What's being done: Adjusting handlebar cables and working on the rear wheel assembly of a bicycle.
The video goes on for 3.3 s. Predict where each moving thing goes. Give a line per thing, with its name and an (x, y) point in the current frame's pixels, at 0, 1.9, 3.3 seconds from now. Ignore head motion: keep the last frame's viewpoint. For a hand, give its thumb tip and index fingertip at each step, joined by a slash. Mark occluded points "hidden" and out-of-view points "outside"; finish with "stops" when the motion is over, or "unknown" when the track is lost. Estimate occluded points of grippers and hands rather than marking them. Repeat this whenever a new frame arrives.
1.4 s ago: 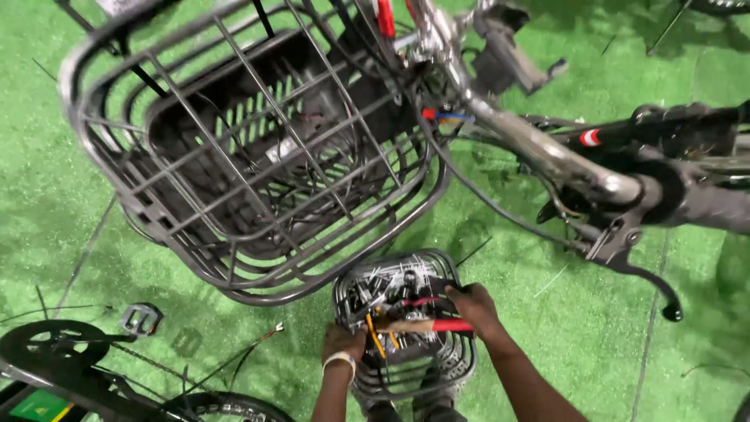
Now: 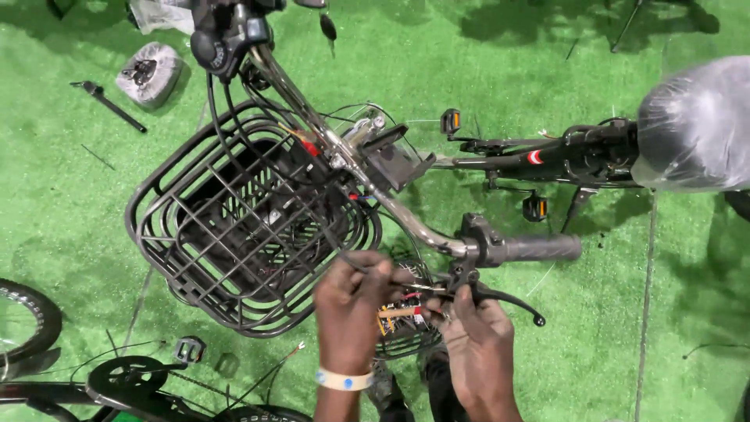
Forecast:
black brake cable: (366, 270) (362, 209) (370, 197)
left hand: (388, 264)/(388, 264) (312, 249)/(308, 189) (304, 227)/(302, 193)
right hand: (461, 295)/(456, 303) (421, 229)/(433, 225) (445, 238)/(446, 230)

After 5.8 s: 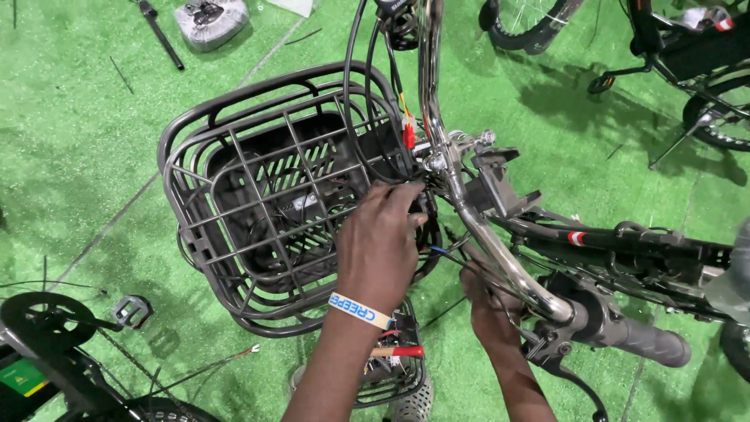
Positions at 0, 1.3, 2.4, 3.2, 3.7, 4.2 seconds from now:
black brake cable: (422, 193) (409, 183) (417, 173) stops
left hand: (409, 226)/(420, 186) (400, 168)/(390, 151) (420, 156)/(392, 163) (409, 153)/(403, 144) (403, 159)/(385, 152) (401, 168)/(387, 150)
right hand: (502, 283)/(478, 270) (430, 264)/(429, 263) (464, 227)/(452, 219) (449, 227)/(438, 215) (457, 217)/(443, 208) (456, 269)/(450, 262)

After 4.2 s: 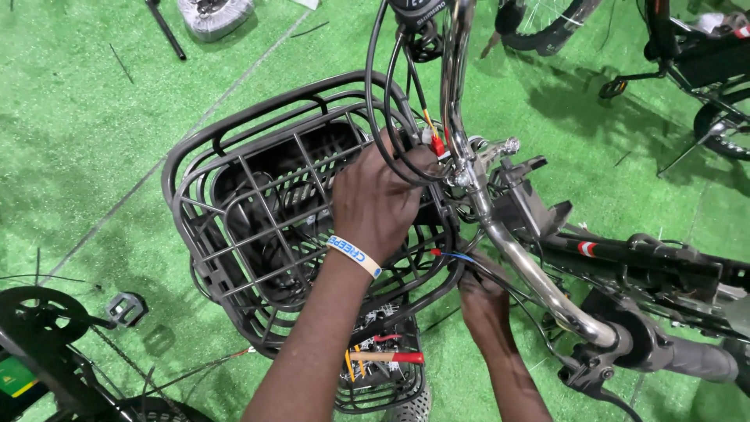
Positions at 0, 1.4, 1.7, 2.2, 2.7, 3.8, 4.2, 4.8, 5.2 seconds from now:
black brake cable: (436, 178) (437, 179) (437, 178) (438, 162) (433, 172) (425, 155) (422, 155) (388, 141) (283, 165)
left hand: (421, 174)/(407, 154) (436, 163)/(427, 163) (433, 163)/(430, 168) (421, 180)/(435, 149) (416, 184)/(437, 168) (405, 153)/(419, 150) (397, 130)/(412, 141) (327, 117)/(341, 125) (145, 148)/(181, 150)
right hand: (468, 278)/(461, 270) (482, 231)/(469, 223) (480, 216)/(465, 199) (487, 214)/(471, 203) (486, 218)/(473, 213) (507, 220)/(498, 228) (503, 242)/(489, 230) (482, 260)/(466, 244) (461, 251)/(447, 244)

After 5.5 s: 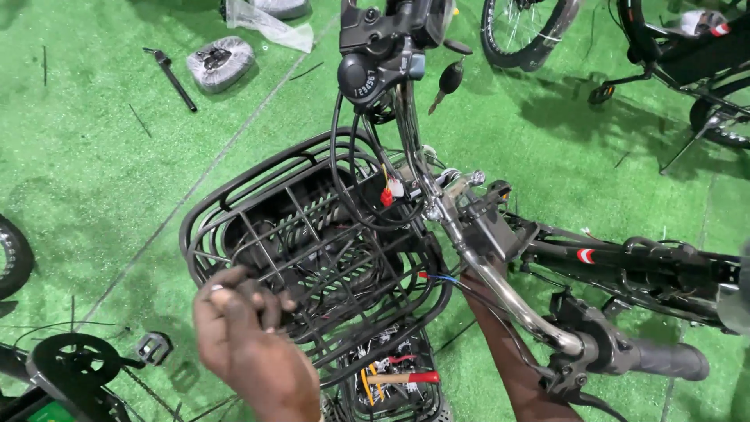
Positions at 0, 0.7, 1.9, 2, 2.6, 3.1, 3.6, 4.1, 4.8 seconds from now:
black brake cable: (299, 307) (436, 347) (410, 344) (413, 343) (408, 326) (417, 314) (438, 336) (427, 350) (420, 342)
left hand: (220, 290)/(237, 277) (451, 390)/(440, 398) (447, 376)/(450, 377) (451, 379)/(455, 380) (454, 369)/(455, 370) (452, 346)/(458, 354) (515, 391)/(513, 404) (546, 413)/(541, 410) (522, 399)/(509, 400)
right hand: (453, 252)/(441, 249) (465, 272)/(463, 268) (529, 395)/(530, 387) (526, 395)/(529, 384) (532, 403)/(534, 388) (509, 378)/(504, 372) (553, 417)/(547, 406) outside/(533, 406) (539, 409)/(550, 410)

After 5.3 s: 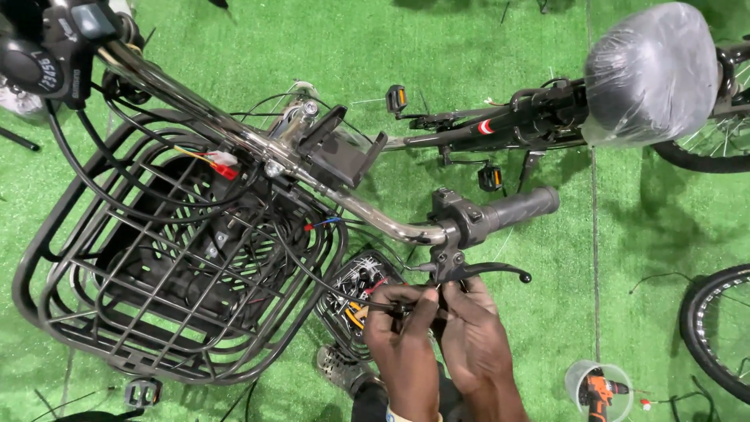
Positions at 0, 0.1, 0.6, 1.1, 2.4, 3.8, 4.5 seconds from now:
black brake cable: (334, 293) (331, 291) (337, 297) (332, 300) (330, 281) (337, 265) (341, 264)
left hand: (432, 295)/(420, 302) (429, 296)/(414, 299) (437, 301)/(423, 300) (443, 305)/(429, 302) (421, 287)/(410, 284) (411, 272)/(391, 293) (345, 251)/(323, 243)
right hand: (444, 286)/(447, 273) (439, 287)/(452, 279) (444, 289)/(447, 276) (448, 298)/(440, 279) (446, 286)/(440, 271) (455, 277)/(459, 270) (462, 297)/(450, 311)

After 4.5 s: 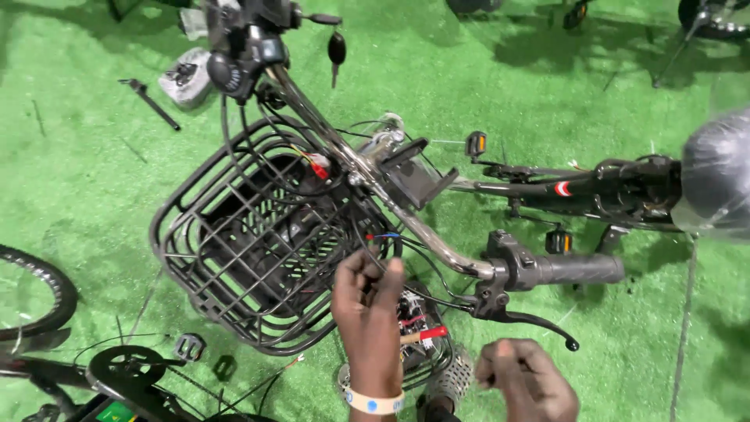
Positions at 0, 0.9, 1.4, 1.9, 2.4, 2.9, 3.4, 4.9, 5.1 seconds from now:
black brake cable: (393, 275) (377, 271) (339, 277) (340, 257) (360, 288) (368, 268) hidden hidden hidden
chrome bicycle handlebar with front basket: (360, 173) (351, 173) (342, 164) (347, 162) (349, 187) (400, 249) hidden hidden hidden
hammer with red-tipped wooden handle: (418, 336) (418, 336) (418, 336) (418, 336) (418, 336) (418, 336) (406, 340) (442, 381) (442, 381)
left hand: (400, 265)/(382, 253) (347, 261)/(335, 240) (366, 318)/(360, 303) (355, 284)/(349, 271) (376, 316)/(371, 308) outside outside/(417, 414) outside outside/(419, 418)
right hand: (500, 342)/(485, 353) (432, 295)/(490, 262) (415, 333)/(433, 280) (436, 316)/(446, 270) (446, 331)/(453, 281) (518, 388)/(547, 369) (413, 352)/(413, 336) (447, 370)/(450, 364) (468, 367)/(484, 366)

